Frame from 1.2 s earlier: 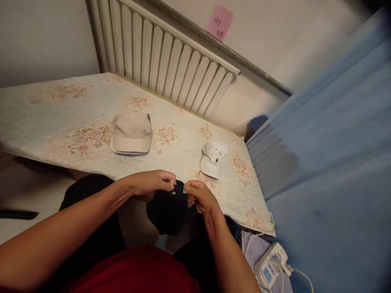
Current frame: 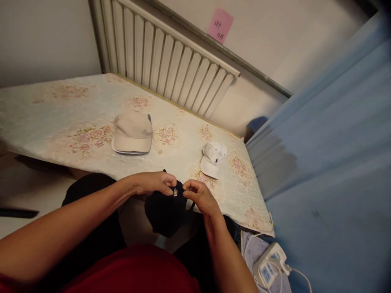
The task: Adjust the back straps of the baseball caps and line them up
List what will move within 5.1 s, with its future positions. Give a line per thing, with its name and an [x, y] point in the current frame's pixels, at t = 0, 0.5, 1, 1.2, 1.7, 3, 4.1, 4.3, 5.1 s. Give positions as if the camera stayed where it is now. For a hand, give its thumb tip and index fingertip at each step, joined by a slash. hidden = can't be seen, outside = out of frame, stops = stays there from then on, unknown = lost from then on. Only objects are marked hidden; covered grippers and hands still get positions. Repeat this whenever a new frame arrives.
dark navy baseball cap: [167, 211] [190, 176] [186, 163] [184, 167] [192, 172] [184, 179] [182, 179] stops
left hand: [173, 196]/[173, 191] [186, 164]/[186, 159] [192, 174]/[194, 156] [194, 177]/[194, 165] [180, 177]/[182, 178] [173, 173]/[170, 174] [173, 181]/[168, 184] stops
right hand: [182, 194]/[183, 192] [168, 218]/[163, 213] [193, 182]/[188, 169] [200, 173]/[194, 165] [197, 167]/[197, 175] [180, 177]/[179, 174] [174, 182]/[177, 175] stops

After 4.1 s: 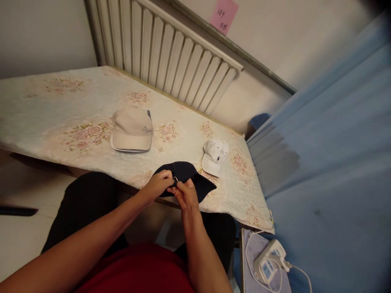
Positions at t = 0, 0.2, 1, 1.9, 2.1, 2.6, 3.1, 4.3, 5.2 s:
dark navy baseball cap: [185, 179] [184, 180] [183, 180] [182, 179] [182, 179] [182, 178] [183, 175] [169, 141] [172, 136]
left hand: [175, 180]/[170, 184] [175, 181]/[170, 183] [175, 182]/[171, 182] [172, 184]/[173, 185] [171, 185]/[172, 183] [171, 183]/[173, 182] [167, 184]/[169, 172] [174, 131]/[171, 144] [177, 132]/[178, 132]
right hand: [177, 182]/[179, 174] [176, 182]/[178, 174] [175, 184]/[179, 175] [175, 182]/[180, 179] [175, 183]/[180, 181] [177, 178]/[177, 182] [181, 168]/[181, 173] [177, 137]/[177, 145] [192, 136]/[187, 132]

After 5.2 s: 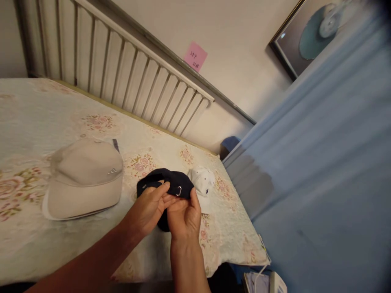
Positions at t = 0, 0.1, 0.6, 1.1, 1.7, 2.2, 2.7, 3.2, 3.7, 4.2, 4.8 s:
dark navy baseball cap: [166, 190] [166, 185] [172, 194] [170, 194] [171, 196] [184, 191] [170, 202] [183, 193] [170, 200] [177, 202] [173, 202]
left hand: [173, 183]/[175, 184] [172, 184]/[173, 183] [168, 182]/[169, 177] [173, 188]/[173, 183] [172, 187]/[176, 180] [168, 185]/[170, 172] [175, 191]/[178, 184] [169, 186]/[171, 173] [174, 189]/[175, 184] [172, 189]/[175, 182] [151, 174]/[162, 169]
right hand: [193, 186]/[184, 179] [191, 188]/[186, 179] [182, 195]/[179, 188] [191, 193]/[181, 185] [190, 195]/[182, 186] [200, 195]/[196, 184] [193, 197]/[185, 188] [201, 197]/[199, 187] [193, 197]/[187, 189] [193, 197]/[189, 192] [204, 197]/[203, 191]

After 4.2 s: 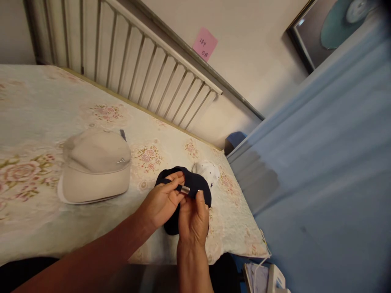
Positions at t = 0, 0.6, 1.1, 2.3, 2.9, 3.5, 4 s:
dark navy baseball cap: [185, 193] [181, 193] [187, 187] [179, 184] [183, 182] stops
left hand: [181, 180]/[183, 173] [160, 164]/[171, 160] [178, 174]/[189, 167] [180, 179]/[188, 170] [171, 171]/[178, 162] [176, 174]/[184, 168] [176, 176]/[184, 168]
right hand: [201, 189]/[197, 184] [212, 189]/[211, 184] [207, 191]/[204, 181] [195, 193]/[190, 185] [203, 194]/[203, 181] [200, 192]/[195, 181] [200, 193]/[196, 183]

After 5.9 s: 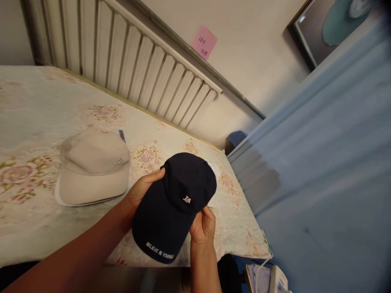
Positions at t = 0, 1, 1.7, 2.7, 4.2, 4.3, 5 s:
dark navy baseball cap: [177, 202] [174, 211] [170, 212] [172, 210] [164, 210] [164, 208] [174, 215]
left hand: [169, 174]/[180, 172] [166, 178]/[175, 169] [162, 181]/[174, 182] [159, 179]/[169, 180] [155, 191]/[160, 189] [155, 191]/[160, 188] [166, 194]/[172, 188]
right hand: [202, 199]/[199, 191] [207, 199]/[204, 195] [196, 200]/[191, 197] [203, 199]/[201, 194] [182, 216]/[182, 214] [183, 217]/[182, 217] [205, 208]/[202, 202]

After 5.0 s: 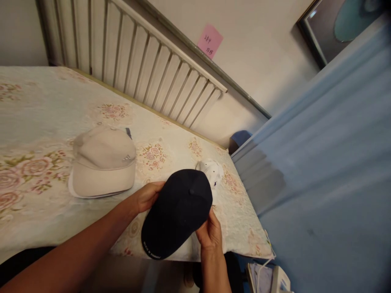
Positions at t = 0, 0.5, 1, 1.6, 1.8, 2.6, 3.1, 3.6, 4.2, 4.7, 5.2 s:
dark navy baseball cap: [178, 210] [184, 212] [185, 216] [183, 209] [180, 206] [176, 209] [178, 211] [182, 216] [180, 213] [174, 210] [172, 207]
right hand: [208, 205]/[206, 199] [216, 209]/[213, 203] [223, 212]/[220, 206] [217, 205]/[212, 200] [205, 209]/[203, 203] [194, 216]/[192, 211] [203, 211]/[201, 206] [219, 212]/[213, 206] [216, 199]/[211, 195] [201, 201]/[197, 198] [191, 219]/[188, 218]

